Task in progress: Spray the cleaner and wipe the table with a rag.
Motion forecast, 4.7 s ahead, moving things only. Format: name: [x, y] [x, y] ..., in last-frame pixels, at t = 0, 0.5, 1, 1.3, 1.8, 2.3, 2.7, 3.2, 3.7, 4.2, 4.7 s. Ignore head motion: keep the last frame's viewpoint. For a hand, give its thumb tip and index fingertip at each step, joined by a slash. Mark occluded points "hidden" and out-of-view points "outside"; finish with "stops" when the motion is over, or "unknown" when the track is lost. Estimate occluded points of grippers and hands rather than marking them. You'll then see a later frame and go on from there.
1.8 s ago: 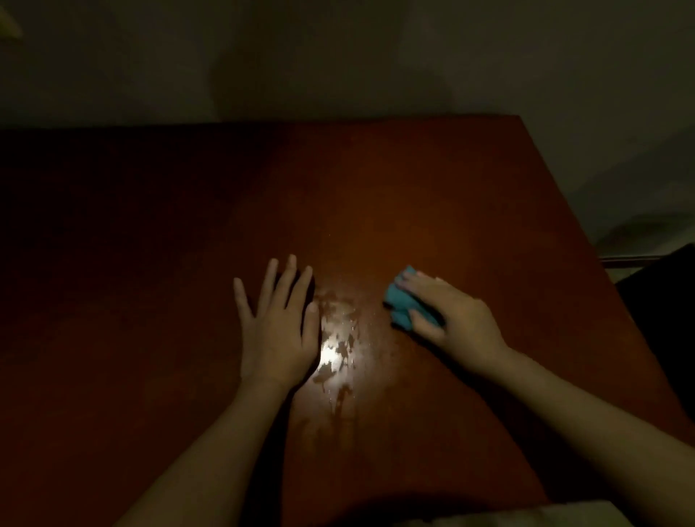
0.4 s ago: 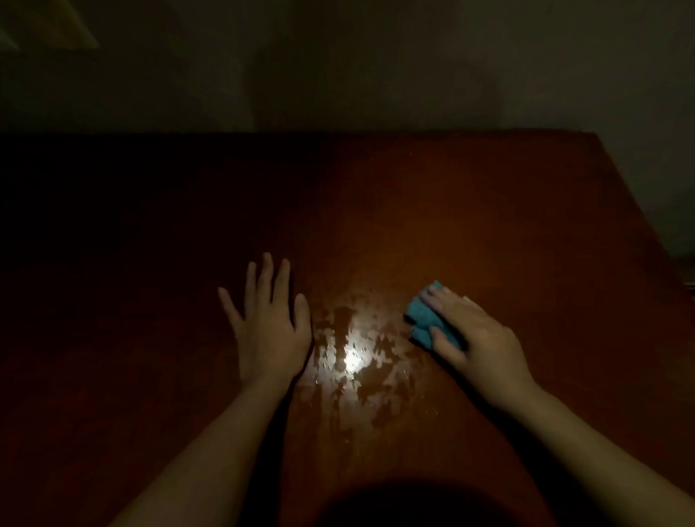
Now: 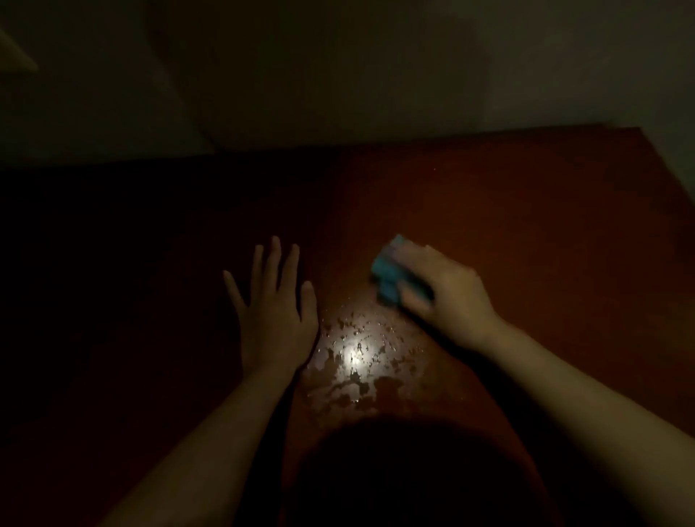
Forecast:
blue cleaning rag: [393, 272] [393, 287] [437, 409] outside outside [421, 480] [330, 278] [324, 299] [375, 501] outside outside
left hand: [309, 278]/[291, 244] [315, 277]/[300, 241] [304, 476]/[283, 410] outside/[277, 469] outside/[277, 465] [264, 432]/[245, 373] [236, 323]/[229, 281] [233, 299]/[234, 257] [221, 471]/[217, 409] outside/[194, 487] outside/[204, 444]
right hand: [392, 285]/[384, 250] [395, 298]/[387, 260] [429, 432]/[419, 364] outside outside [421, 502]/[406, 435] [323, 290]/[329, 251] [319, 312]/[319, 271] outside/[363, 454] outside outside

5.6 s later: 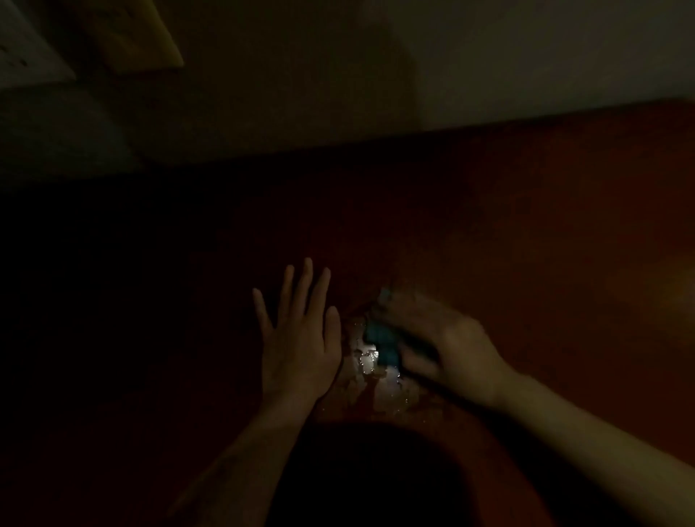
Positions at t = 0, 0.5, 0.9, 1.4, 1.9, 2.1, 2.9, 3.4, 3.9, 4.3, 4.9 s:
blue cleaning rag: [384, 332] [393, 360] [475, 450] outside outside [440, 503] [344, 372] [317, 437] outside outside [325, 418]
left hand: [336, 304]/[324, 264] [339, 327]/[328, 284] [346, 470]/[327, 403] outside/[322, 480] outside/[286, 459] [296, 467]/[272, 404] [255, 275]/[248, 246] [250, 321]/[243, 281] outside/[225, 455] outside/[221, 458] [181, 441]/[171, 385]
right hand: [396, 347]/[378, 310] [398, 376]/[383, 333] [474, 468]/[464, 407] outside outside/[445, 511] outside/[428, 459] [358, 378]/[328, 344] [328, 450]/[302, 408] outside outside/[340, 508] [326, 436]/[322, 381]

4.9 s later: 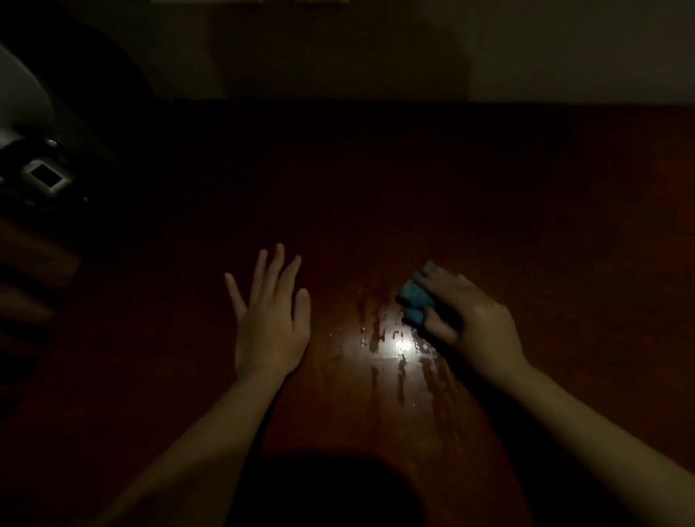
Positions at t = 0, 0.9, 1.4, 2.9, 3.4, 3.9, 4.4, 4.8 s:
blue cleaning rag: [418, 297] [366, 231] [413, 383] [311, 188] [296, 218] [288, 281] [277, 370] [230, 453]
left hand: [306, 284]/[294, 252] [291, 214]/[285, 184] [260, 330]/[253, 288] [197, 212]/[193, 184] [210, 194]/[210, 168] [176, 251]/[178, 224] [153, 334]/[151, 295] [144, 367]/[138, 321]
right hand: [417, 311]/[420, 267] [360, 240]/[369, 209] [417, 399]/[414, 350] [302, 198]/[317, 168] [297, 225]/[301, 191] [289, 299]/[280, 257] [279, 391]/[272, 342] [237, 483]/[226, 429]

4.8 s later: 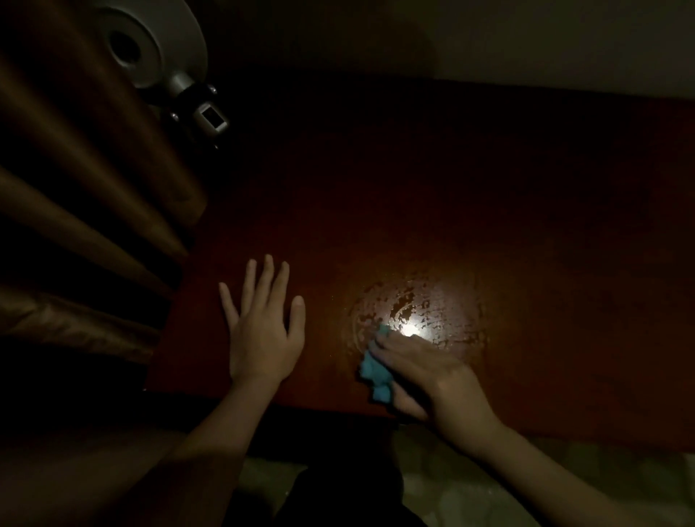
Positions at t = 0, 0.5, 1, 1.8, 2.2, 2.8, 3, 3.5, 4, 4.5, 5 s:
blue cleaning rag: [378, 367] [365, 399] [363, 234] [317, 181] [313, 256] [233, 237] [193, 314] [417, 347] [380, 245] [381, 177] [371, 308]
left hand: [300, 294]/[279, 259] [276, 290]/[268, 259] [265, 229]/[270, 203] [253, 195]/[261, 166] [232, 224]/[243, 196] [171, 211]/[195, 199] [165, 217]/[189, 205] [230, 245]/[249, 228] [270, 211]/[282, 190] [283, 196]/[290, 176] [284, 208]/[288, 184]
right hand: [386, 390]/[373, 348] [376, 422]/[352, 379] [357, 252]/[361, 215] [311, 190]/[319, 162] [311, 267]/[314, 235] [224, 249]/[239, 227] [199, 333]/[195, 299] [402, 367]/[426, 339] [371, 257]/[392, 236] [371, 185]/[388, 169] [356, 326]/[382, 298]

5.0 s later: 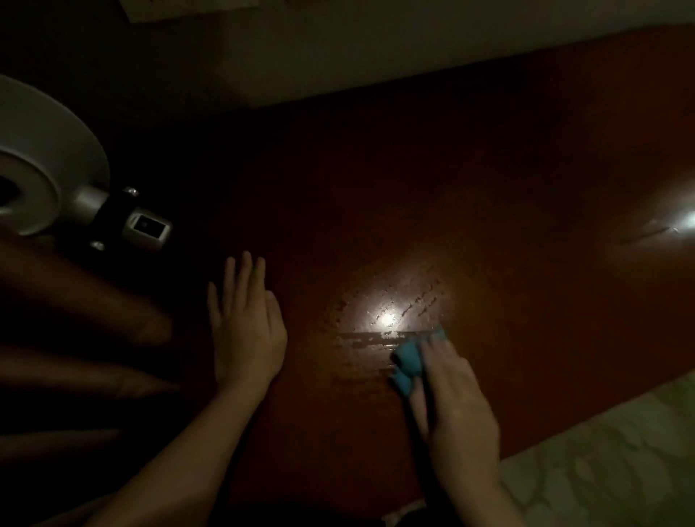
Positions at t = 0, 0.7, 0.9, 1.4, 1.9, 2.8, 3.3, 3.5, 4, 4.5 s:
blue cleaning rag: [412, 359] [506, 289] [425, 241] [480, 229] [519, 296] [557, 245] [625, 151] [582, 229] [633, 297] outside
left hand: [270, 290]/[257, 257] [365, 241]/[347, 213] [382, 215]/[360, 194] [382, 201]/[365, 180] [426, 269]/[398, 242] [512, 217]/[483, 196] [497, 162]/[476, 142] [515, 168]/[491, 149] [609, 266]/[562, 240] [668, 249]/[611, 224]
right hand: [405, 385]/[417, 342] [502, 310]/[517, 272] [432, 248]/[430, 225] [490, 241]/[487, 216] [531, 313]/[523, 284] [564, 252]/[556, 227] [630, 161]/[629, 141] [598, 236]/[582, 217] [645, 317]/[636, 282] outside

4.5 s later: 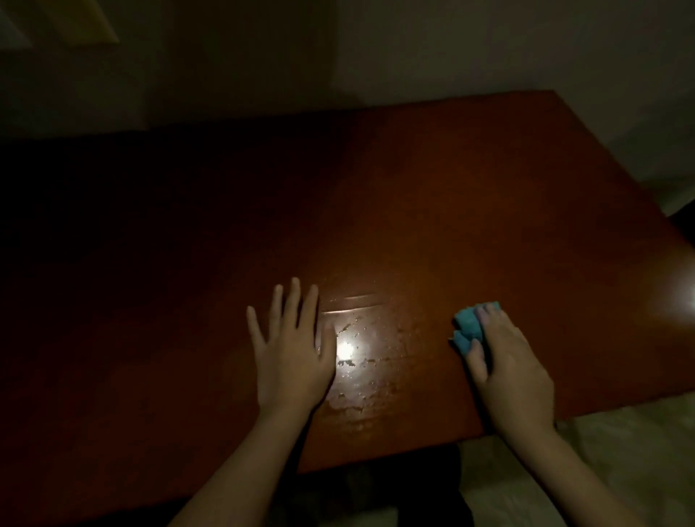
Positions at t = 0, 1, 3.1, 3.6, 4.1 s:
blue cleaning rag: [470, 326] [485, 225] [667, 257] [686, 317] [649, 345]
left hand: [330, 317]/[309, 282] [377, 212]/[344, 193] [534, 190]/[506, 169] [582, 262]/[550, 236] [602, 349]/[544, 300]
right hand: [474, 347]/[478, 313] [488, 241]/[493, 217] [692, 276]/[663, 268] [693, 335]/[680, 300] [663, 338]/[637, 318]

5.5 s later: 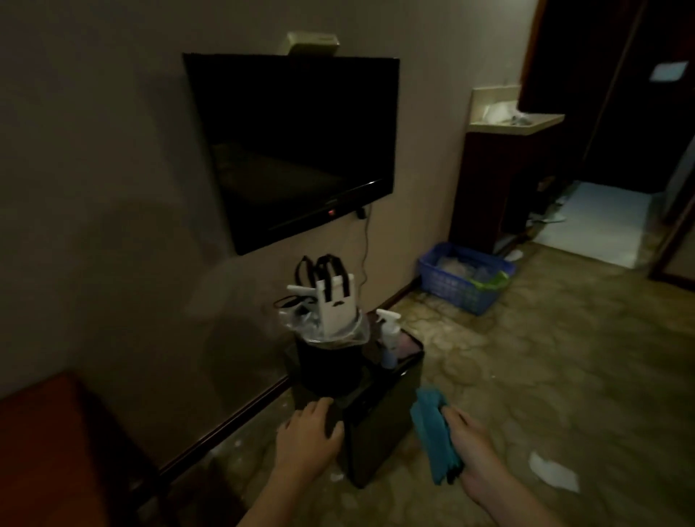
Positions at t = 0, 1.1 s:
blue cleaning rag: [435, 434] [433, 275]
left hand: [346, 418]/[336, 392] [401, 265]/[391, 262]
right hand: [441, 414]/[431, 413] [430, 264]/[425, 268]

